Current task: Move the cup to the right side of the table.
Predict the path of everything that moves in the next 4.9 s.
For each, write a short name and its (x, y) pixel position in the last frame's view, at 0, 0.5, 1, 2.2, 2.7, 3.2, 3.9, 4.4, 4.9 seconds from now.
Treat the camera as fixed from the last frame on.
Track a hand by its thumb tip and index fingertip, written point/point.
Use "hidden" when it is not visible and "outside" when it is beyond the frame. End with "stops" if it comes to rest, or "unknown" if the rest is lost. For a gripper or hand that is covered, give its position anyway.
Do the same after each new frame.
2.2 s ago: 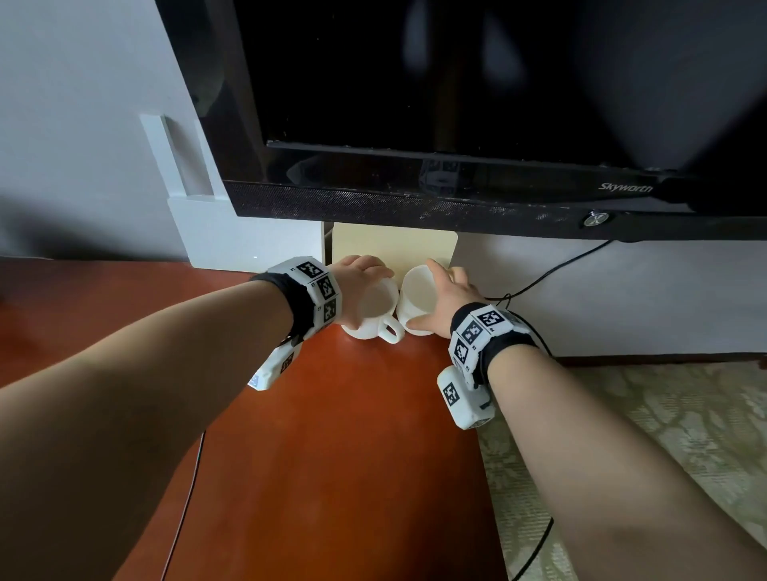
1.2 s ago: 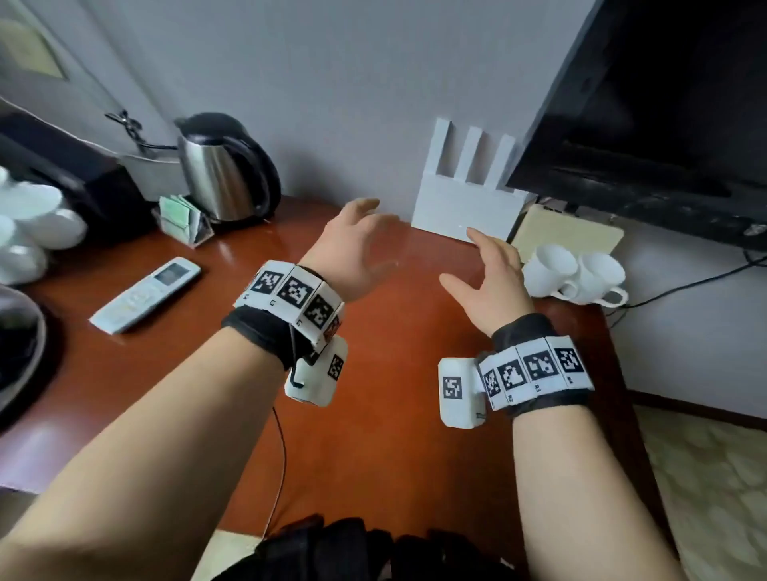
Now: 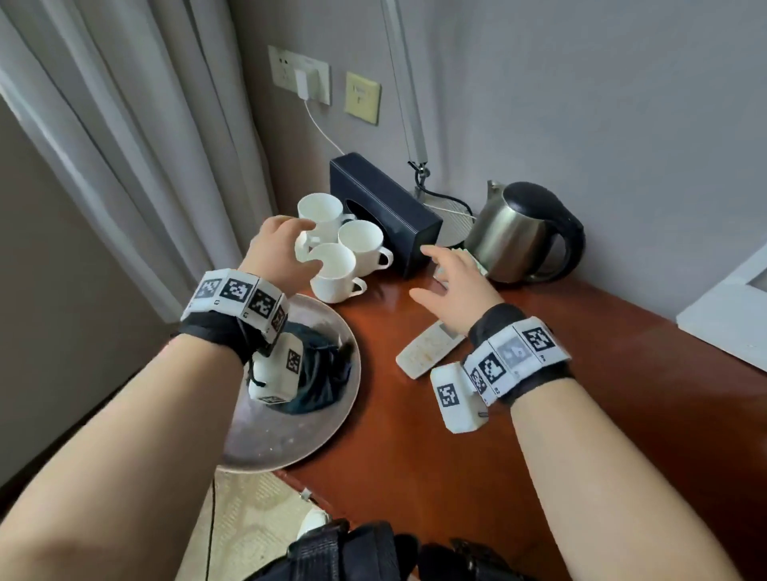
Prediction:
white mug: (303, 244) (289, 245) (297, 247) (393, 259) (599, 348) outside outside outside outside
white mug: (333, 272) (328, 272) (322, 272) (467, 290) (720, 404) outside outside outside outside
left hand: (318, 261)/(313, 223) (288, 256)/(281, 212) (291, 262)/(296, 219) (395, 285)/(399, 213) (612, 386)/(625, 296) outside outside outside outside
right hand: (412, 289)/(422, 247) (320, 280)/(327, 239) (304, 284)/(316, 239) (455, 312)/(461, 239) (698, 422)/(711, 332) outside outside outside outside

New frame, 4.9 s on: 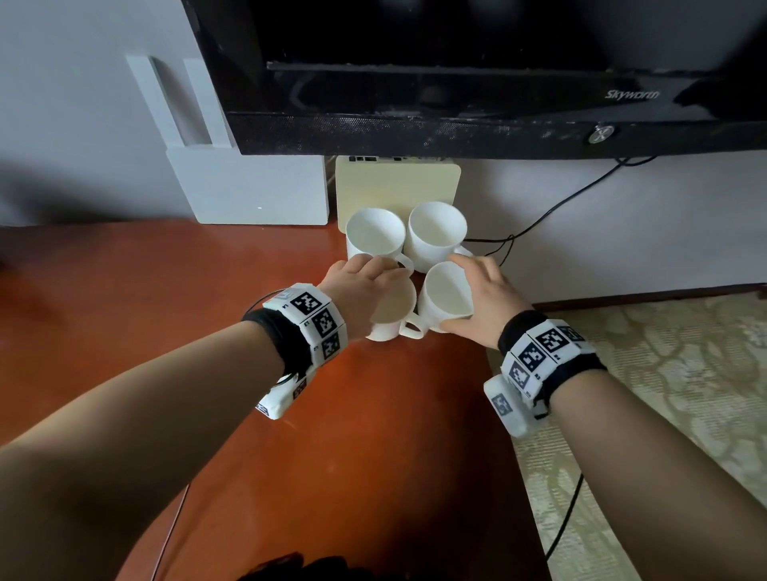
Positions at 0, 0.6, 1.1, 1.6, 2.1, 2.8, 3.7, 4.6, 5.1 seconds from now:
left hand: (373, 322)/(406, 260) (370, 327)/(403, 258) (307, 365)/(309, 247) outside outside outside outside outside unknown
right hand: (441, 323)/(451, 256) (446, 320)/(463, 244) (348, 350)/(373, 233) outside outside outside outside outside outside

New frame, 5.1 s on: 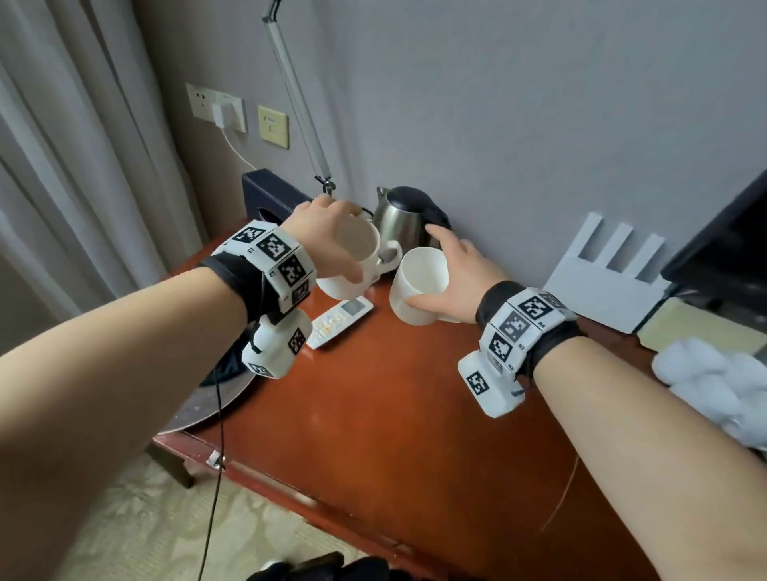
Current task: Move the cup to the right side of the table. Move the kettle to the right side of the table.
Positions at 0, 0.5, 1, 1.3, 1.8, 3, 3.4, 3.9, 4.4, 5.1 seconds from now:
white mug: (354, 258) (494, 318) (628, 396) (706, 447) (732, 473) (719, 460) stops
white mug: (419, 286) (593, 370) outside outside outside hidden outside hidden hidden hidden
left hand: (359, 274)/(357, 207) (495, 344)/(514, 269) (640, 430)/(660, 357) (721, 476)/(738, 412) (750, 495)/(759, 445) (726, 437)/(736, 372) (555, 339)/(561, 276) (393, 257)/(393, 210) (402, 235)/(389, 191) (410, 219)/(392, 190)
right hand: (404, 296)/(427, 225) (566, 374)/(613, 296) (727, 456)/outside outside outside outside (597, 333)/(610, 286) (450, 254)/(468, 217) (432, 236)/(452, 210) (431, 228)/(436, 211)

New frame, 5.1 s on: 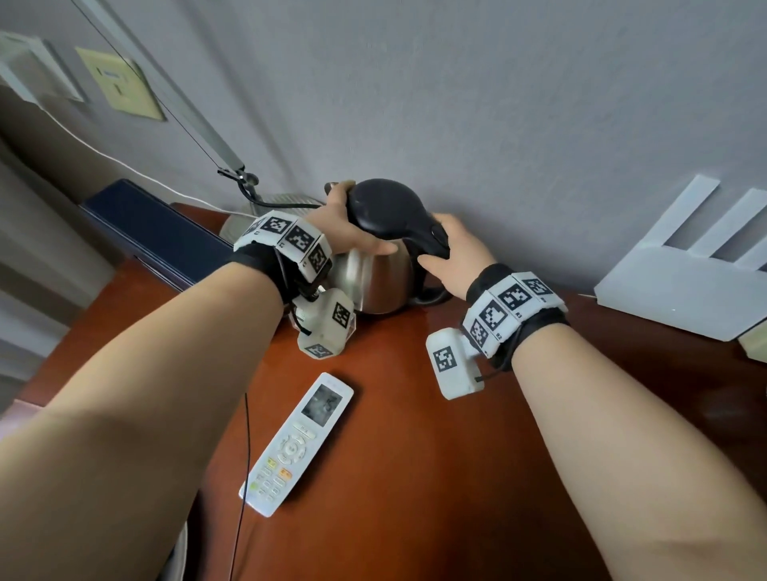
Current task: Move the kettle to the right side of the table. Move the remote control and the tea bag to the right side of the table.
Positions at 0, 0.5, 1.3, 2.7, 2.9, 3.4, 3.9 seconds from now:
steel electric kettle: (387, 246) (453, 253) (679, 355) (708, 339) (710, 340) (726, 348) (728, 343)
left hand: (386, 246)/(345, 185) (475, 275)/(422, 184) (756, 396)/(692, 274) (742, 361)/(709, 289) (744, 364)/(713, 290) (766, 375)/(729, 299) outside/(743, 290)
right hand: (423, 254)/(427, 215) (521, 266)/(511, 223) outside outside outside outside outside

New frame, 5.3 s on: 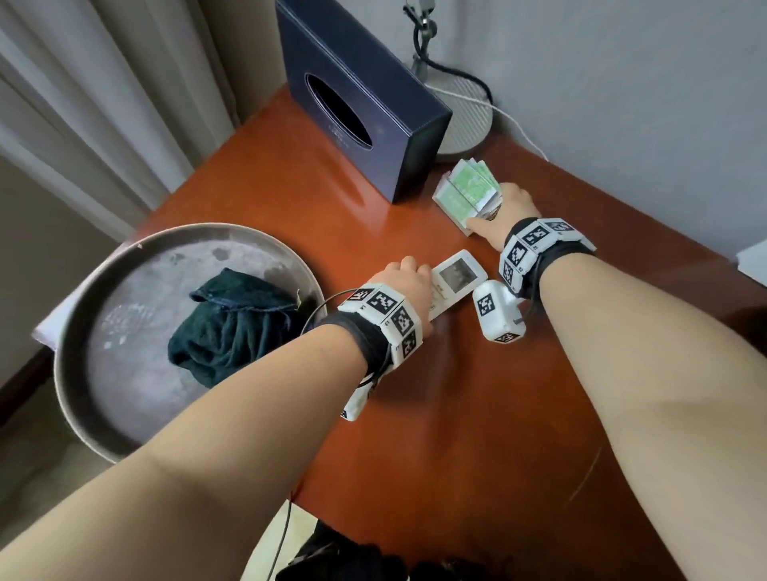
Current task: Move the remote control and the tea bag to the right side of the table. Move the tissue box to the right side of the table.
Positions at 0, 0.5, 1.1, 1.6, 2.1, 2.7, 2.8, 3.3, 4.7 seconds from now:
white remote control: (447, 284) (501, 311) (716, 415) (730, 430) (735, 448) outside outside outside outside
clear holder of green tea bags: (467, 194) (617, 257) outside outside outside outside outside outside outside
left hand: (432, 325)/(421, 271) (502, 356)/(478, 303) outside/(705, 426) outside/(728, 433) outside/(733, 441) outside outside outside (342, 159)/(331, 88)
right hand: (467, 224)/(491, 197) (614, 290)/(640, 262) outside outside outside outside outside outside (376, 140)/(435, 61)

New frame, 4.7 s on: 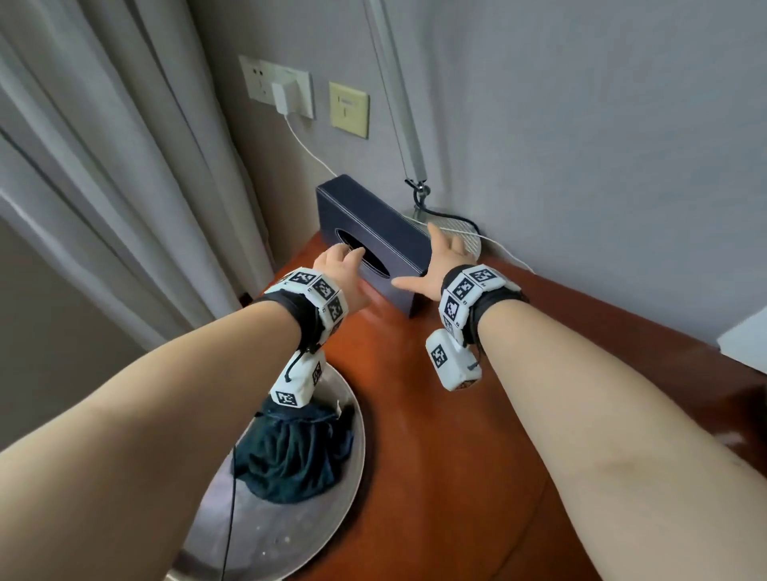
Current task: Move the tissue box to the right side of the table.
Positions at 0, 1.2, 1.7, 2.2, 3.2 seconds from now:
dark blue tissue box: (375, 242) (457, 313) (564, 325) (595, 336) (606, 335)
left hand: (369, 294)/(359, 245) (399, 321)/(389, 269) (540, 301)/(512, 285) (591, 334)/(571, 307) (607, 331)/(577, 305)
right hand: (395, 281)/(432, 224) (505, 354)/(536, 323) (677, 352)/(679, 367) (715, 365)/(711, 362) (723, 381)/(745, 374)

